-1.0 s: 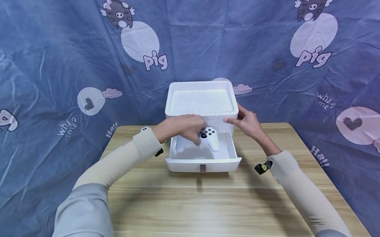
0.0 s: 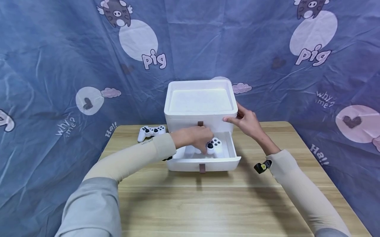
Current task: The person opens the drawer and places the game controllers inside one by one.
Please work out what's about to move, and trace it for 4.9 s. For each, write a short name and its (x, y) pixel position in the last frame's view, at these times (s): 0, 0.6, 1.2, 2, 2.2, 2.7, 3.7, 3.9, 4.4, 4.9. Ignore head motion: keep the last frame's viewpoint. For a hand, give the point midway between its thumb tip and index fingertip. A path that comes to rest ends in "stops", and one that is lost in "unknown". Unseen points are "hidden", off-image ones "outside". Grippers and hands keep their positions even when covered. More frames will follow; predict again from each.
white drawer with brown tab: (202, 163) (202, 163) (202, 163) (202, 163) (202, 163) (202, 163) (202, 163) (202, 163) (202, 161) (201, 153)
left hand: (211, 149) (212, 149) (215, 148) (214, 147) (211, 152) (203, 169) (210, 176) (209, 175) (208, 172) (206, 162)

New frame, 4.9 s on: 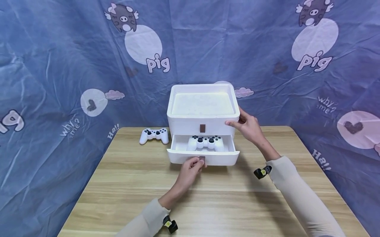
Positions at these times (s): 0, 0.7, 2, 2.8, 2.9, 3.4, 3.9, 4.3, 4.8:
white drawer with brown tab: (202, 156) (202, 146) (203, 141) stops
left hand: (207, 166) (207, 154) (205, 145) (204, 154) (204, 154) (209, 154) (209, 152) (209, 153) (209, 157)

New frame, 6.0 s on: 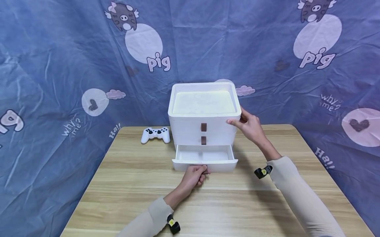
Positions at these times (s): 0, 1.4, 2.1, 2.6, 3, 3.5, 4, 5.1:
white drawer with brown tab: (204, 163) (205, 172) stops
left hand: (212, 171) (212, 183) (195, 174) (171, 144) (163, 128) (160, 125) (160, 127) (159, 136)

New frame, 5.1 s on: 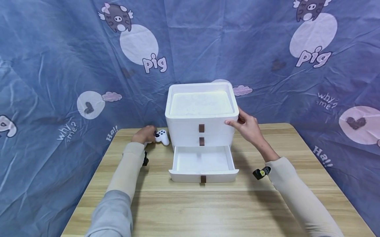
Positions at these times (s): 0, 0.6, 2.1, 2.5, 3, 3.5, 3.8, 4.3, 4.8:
white game controller: (155, 136) (155, 137) (148, 139) (146, 138) (145, 139) (147, 140) (150, 141) (158, 141) (169, 142)
left hand: (157, 138) (158, 139) (151, 142) (150, 140) (150, 140) (151, 142) (153, 144) (161, 145) (173, 145)

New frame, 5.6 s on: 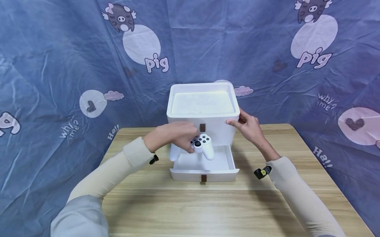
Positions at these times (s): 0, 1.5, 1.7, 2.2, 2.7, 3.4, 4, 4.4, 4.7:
white game controller: (192, 144) (205, 156) stops
left hand: (197, 147) (209, 158) (208, 159) (210, 161) (210, 162) (212, 163) (217, 157) (209, 159) (207, 166)

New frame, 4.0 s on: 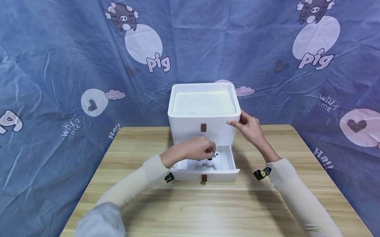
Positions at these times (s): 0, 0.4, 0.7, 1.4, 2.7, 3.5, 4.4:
white drawer with brown tab: (204, 172) (204, 172) (204, 172) (204, 172) (205, 172) (204, 171) (204, 162)
left hand: (218, 157) (209, 159) (207, 166) (203, 183) (213, 184) (213, 181) (210, 170)

